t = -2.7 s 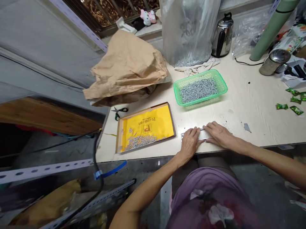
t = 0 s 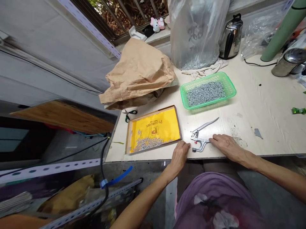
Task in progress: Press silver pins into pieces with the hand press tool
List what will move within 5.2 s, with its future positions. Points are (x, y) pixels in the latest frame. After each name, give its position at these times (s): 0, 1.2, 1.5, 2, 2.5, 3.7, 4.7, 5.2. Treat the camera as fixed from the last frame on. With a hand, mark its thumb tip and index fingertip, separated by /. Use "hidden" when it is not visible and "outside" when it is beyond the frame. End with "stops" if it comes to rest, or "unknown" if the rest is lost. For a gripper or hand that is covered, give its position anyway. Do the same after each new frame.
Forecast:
silver hand press pliers: (204, 139) (206, 140) (206, 141) (207, 140) (211, 140) (201, 140) (200, 142) (202, 141)
left hand: (189, 146)/(191, 147) (200, 148)/(197, 151) (200, 148)/(198, 152) (206, 145)/(204, 137) (211, 141)/(212, 137) (197, 158)/(200, 156) (162, 138)/(164, 137) (187, 147)/(188, 147)
right hand: (218, 142)/(212, 144) (214, 146)/(206, 126) (214, 145)/(205, 124) (215, 142)/(212, 133) (216, 138)/(215, 138) (194, 146)/(194, 151) (214, 135)/(206, 131) (215, 143)/(209, 142)

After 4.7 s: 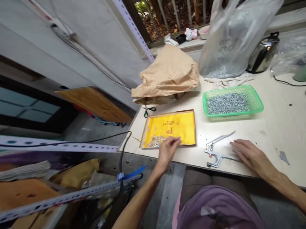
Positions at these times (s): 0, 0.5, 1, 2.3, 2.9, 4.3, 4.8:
silver hand press pliers: (219, 153) (220, 153) (221, 153) (222, 155) (227, 155) (216, 153) (220, 157)
left hand: (179, 140)/(180, 140) (202, 156)/(202, 156) (215, 160)/(209, 161) (215, 160)/(213, 157) (226, 157)/(225, 152) (175, 140)/(178, 140) (174, 137)/(176, 139)
right hand: (236, 150)/(228, 143) (233, 159)/(226, 155) (236, 161)/(227, 157) (229, 159)/(227, 148) (233, 155)/(231, 156) (205, 156)/(202, 160) (231, 136)/(224, 133)

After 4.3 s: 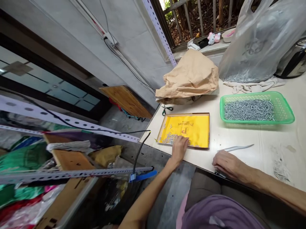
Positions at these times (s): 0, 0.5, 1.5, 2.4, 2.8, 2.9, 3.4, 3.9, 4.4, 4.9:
silver hand press pliers: (229, 160) (233, 165) (232, 165) (231, 165) (238, 167) (241, 168) (241, 163) (232, 160) (231, 157) (237, 154)
left hand: (188, 141)/(190, 141) (187, 138)/(188, 140) (219, 167)/(215, 170) (220, 167)/(215, 172) (235, 171)/(236, 160) (239, 171)/(243, 156) (238, 165)/(240, 158) (256, 195)/(253, 174) (261, 207)/(254, 178) (253, 191)/(255, 178)
right hand: (217, 162)/(214, 166) (248, 145)/(240, 141) (254, 180)/(245, 179) (242, 172)/(236, 154) (242, 172)/(234, 153) (243, 173)/(239, 152) (243, 165)/(243, 161) (241, 144)/(239, 146) (218, 166)/(221, 167) (219, 144)/(218, 140)

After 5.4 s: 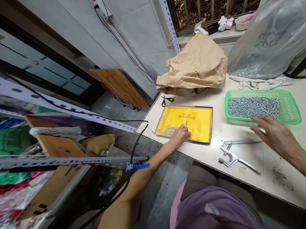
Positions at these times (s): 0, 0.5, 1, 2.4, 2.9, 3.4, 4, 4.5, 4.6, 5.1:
silver hand press pliers: (235, 155) (234, 154) (236, 154) (236, 160) (235, 160) (242, 159) (243, 159) (230, 157) (232, 155) (229, 152)
left hand: (189, 134)/(188, 138) (188, 131)/(188, 133) (223, 157)/(219, 157) (224, 165)/(221, 168) (222, 163)/(219, 167) (237, 164)/(242, 149) (239, 164)/(243, 155) (255, 194)/(254, 171) (255, 195)/(253, 173) (244, 179)/(248, 172)
right hand: (253, 128)/(246, 118) (241, 161)/(237, 159) (245, 162)/(239, 162) (238, 166)/(237, 141) (239, 164)/(241, 152) (244, 166)/(245, 153) (246, 166)/(246, 154) (238, 147)/(235, 148) (227, 156)/(226, 159) (223, 136)/(221, 138)

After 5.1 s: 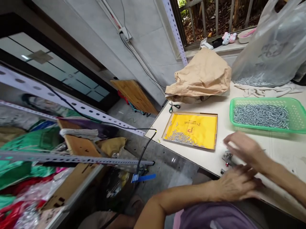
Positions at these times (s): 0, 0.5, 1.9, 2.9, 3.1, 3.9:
silver hand press pliers: (234, 160) (236, 164) (241, 167) (240, 168) (246, 168) (249, 167)
left hand: (251, 189)/(256, 182) (176, 125)/(177, 127) (228, 172)/(224, 173) (226, 168)/(224, 171) (240, 175)/(245, 161) (245, 173)/(248, 163)
right hand: (227, 142)/(225, 144) (256, 150)/(249, 146) (256, 180)/(247, 177) (248, 176)/(248, 163) (248, 177)/(247, 161) (252, 173)/(252, 163)

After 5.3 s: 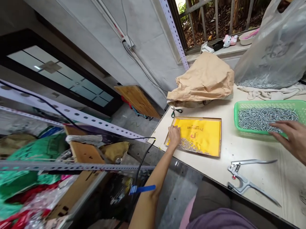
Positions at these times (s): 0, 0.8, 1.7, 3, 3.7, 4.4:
silver hand press pliers: (245, 177) (252, 180) (252, 180) (267, 180) (251, 175) (245, 179)
left hand: (179, 127)/(180, 128) (237, 181)/(231, 180) (234, 182)/(231, 185) (257, 179)/(255, 171) (275, 207)/(278, 193) (186, 137)/(188, 138)
right hand: (274, 132)/(264, 125) (264, 194)/(256, 188) (256, 191)/(256, 159) (265, 177)/(260, 176) (261, 154)/(261, 158) (243, 159)/(237, 157)

